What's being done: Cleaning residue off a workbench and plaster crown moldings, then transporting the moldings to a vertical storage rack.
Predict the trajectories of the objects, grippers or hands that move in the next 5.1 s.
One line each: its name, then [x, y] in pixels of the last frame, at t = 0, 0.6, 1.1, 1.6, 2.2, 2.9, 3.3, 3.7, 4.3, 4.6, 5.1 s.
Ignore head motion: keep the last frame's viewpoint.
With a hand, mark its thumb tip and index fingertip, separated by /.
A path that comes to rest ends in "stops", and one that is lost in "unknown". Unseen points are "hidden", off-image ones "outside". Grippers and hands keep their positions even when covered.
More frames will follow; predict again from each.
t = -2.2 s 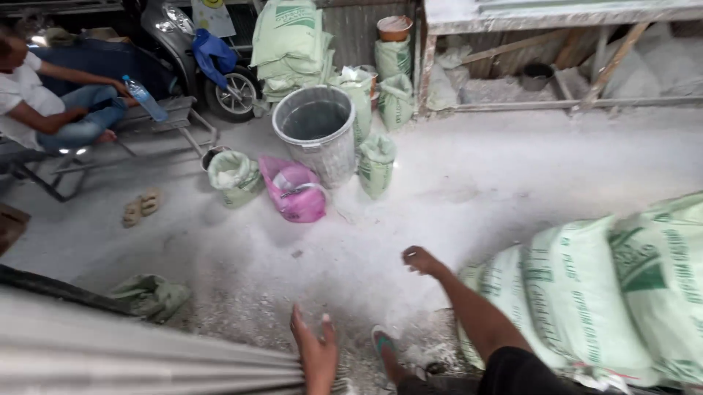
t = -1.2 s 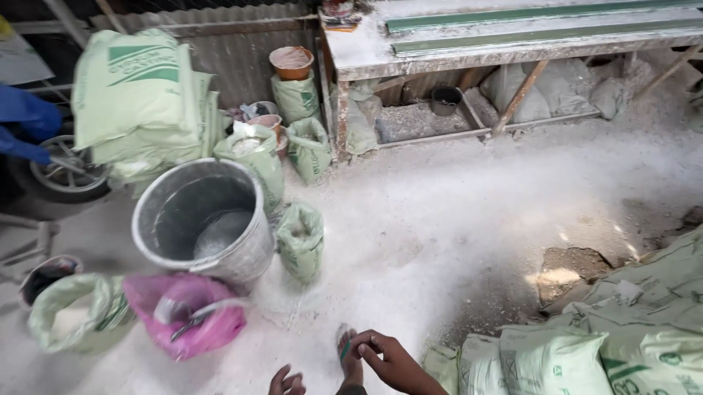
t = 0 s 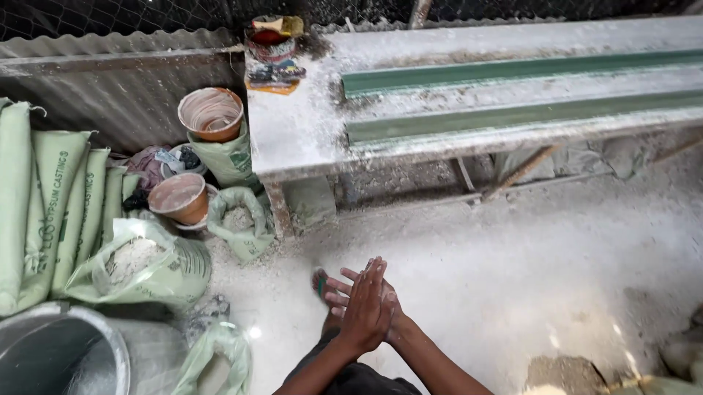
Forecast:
putty knife with purple and yellow handle: [281, 72] [281, 72] [281, 72] [282, 73] [288, 74] [289, 117] [289, 123] [287, 122] [286, 122] [284, 119] [282, 115]
putty knife with blue and black handle: [270, 78] [270, 78] [270, 78] [270, 80] [277, 101] [286, 129] [286, 141] [284, 139] [286, 133] [280, 124] [284, 116]
left hand: [389, 299]/[385, 265] [350, 138]/[346, 114] [294, 107]/[279, 103] [274, 88]/[273, 81] [275, 116]/[265, 111] [306, 141]/[288, 134] [308, 147]/[291, 142] [307, 147]/[288, 141] [298, 134]/[289, 138] [292, 123]/[285, 130] [293, 111]/[288, 123]
right hand: [389, 270]/[370, 280] [351, 133]/[328, 134] [304, 81]/[299, 86] [298, 78]/[291, 68] [302, 84]/[301, 78] [298, 121]/[293, 113] [305, 137]/[296, 119] [305, 138]/[297, 121] [304, 137]/[296, 122] [303, 133]/[294, 120] [300, 129]/[293, 119]

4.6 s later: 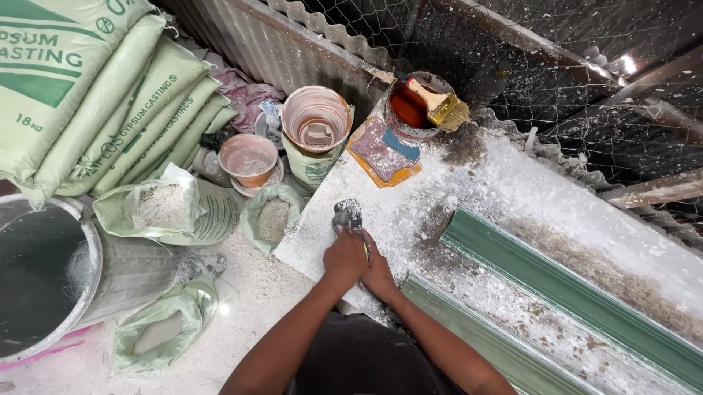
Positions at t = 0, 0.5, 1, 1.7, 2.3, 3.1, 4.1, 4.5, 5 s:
putty knife with purple and yellow handle: [351, 223] [350, 220] [349, 217] [348, 215] [351, 218] [352, 220] [364, 231] [362, 232] [363, 224]
putty knife with blue and black handle: [343, 225] [351, 225] [354, 220] [355, 213] [358, 217] [352, 218] [342, 236] [352, 234] [351, 222]
left hand: [354, 238]/[346, 230] [360, 232]/[351, 229] [366, 241]/[357, 227] [368, 234]/[357, 223] [370, 239]/[360, 222] [367, 240]/[354, 226] [350, 263]/[343, 239] [361, 260]/[356, 240] [365, 246]/[354, 231]
right hand: [353, 259]/[361, 230] [351, 257]/[359, 231] [351, 256]/[359, 234] [351, 255]/[359, 237] [354, 257]/[361, 241] [356, 254]/[363, 242] [365, 260]/[373, 241] stops

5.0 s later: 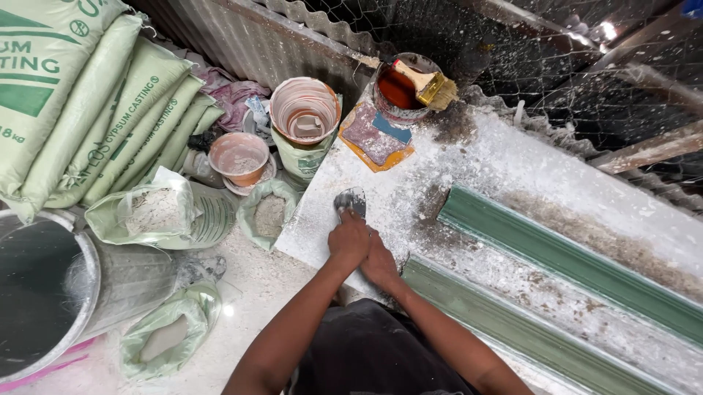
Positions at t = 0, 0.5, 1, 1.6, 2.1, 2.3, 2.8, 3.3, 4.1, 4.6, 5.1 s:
putty knife with purple and yellow handle: [356, 208] [355, 207] [351, 205] [352, 209] [350, 207] [353, 211] [383, 224] [421, 218] [400, 229] [398, 248] [392, 260]
putty knife with blue and black handle: [344, 207] [347, 210] [344, 201] [358, 219] [359, 200] [362, 224] [359, 181] [378, 142] [369, 137] stops
left hand: [360, 230]/[348, 216] [362, 230]/[351, 217] [358, 222]/[347, 210] [367, 243]/[358, 225] [366, 221]/[359, 209] [370, 242]/[364, 227] [358, 193]/[354, 179] [365, 154]/[371, 139] [390, 232]/[395, 219] [392, 250]/[392, 235] [384, 266]/[388, 248]
right hand: [353, 248]/[366, 227] [353, 246]/[363, 227] [355, 246]/[363, 232] [349, 255]/[358, 231] [353, 252]/[360, 234] [355, 251]/[360, 234] [385, 246]/[391, 234] [416, 239]/[428, 228] [400, 250]/[408, 244] [400, 269]/[407, 262] [391, 280]/[400, 276]

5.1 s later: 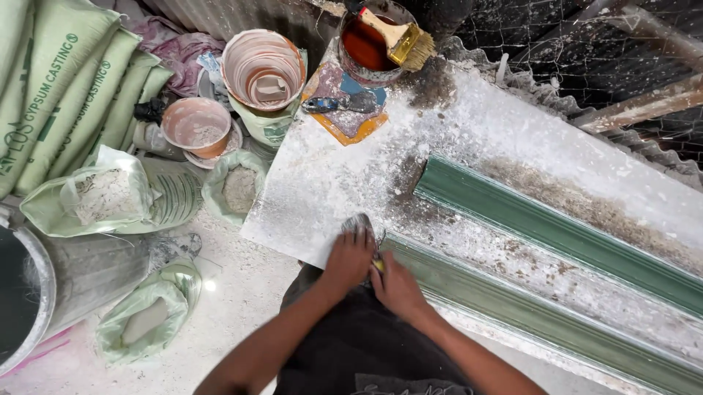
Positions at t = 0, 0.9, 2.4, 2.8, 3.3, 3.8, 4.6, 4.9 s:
putty knife with purple and yellow handle: [370, 241] [362, 173] [210, 173] [305, 142] [281, 130] [261, 175] [339, 219] [319, 238]
left hand: [363, 244]/[367, 225] [372, 187]/[371, 183] [244, 172]/[244, 168] [324, 142]/[324, 138] [299, 129]/[299, 124] [284, 169]/[283, 154] [327, 229]/[353, 214] [318, 252]/[330, 242]
right hand: [370, 263]/[379, 257] [377, 185]/[384, 168] [348, 196]/[367, 174] [349, 197]/[366, 174] [344, 202]/[365, 174] [347, 202]/[363, 174] [403, 244]/[405, 251] [402, 253]/[399, 248]

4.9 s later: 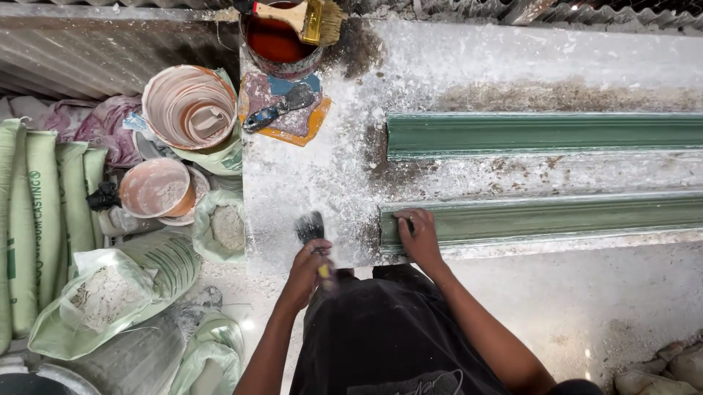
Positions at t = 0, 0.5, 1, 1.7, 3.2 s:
putty knife with purple and yellow handle: [316, 248] [371, 263] [385, 277] [347, 230] [321, 162]
left hand: [323, 257]/[330, 243] [355, 282]/[353, 263] [346, 284]/[362, 274] [327, 237]/[316, 220] [424, 265]/[439, 245]
right hand: [401, 221]/[396, 218] [441, 242]/[433, 238] [444, 276]/[441, 255] [452, 305]/[448, 302] [465, 255]/[429, 237]

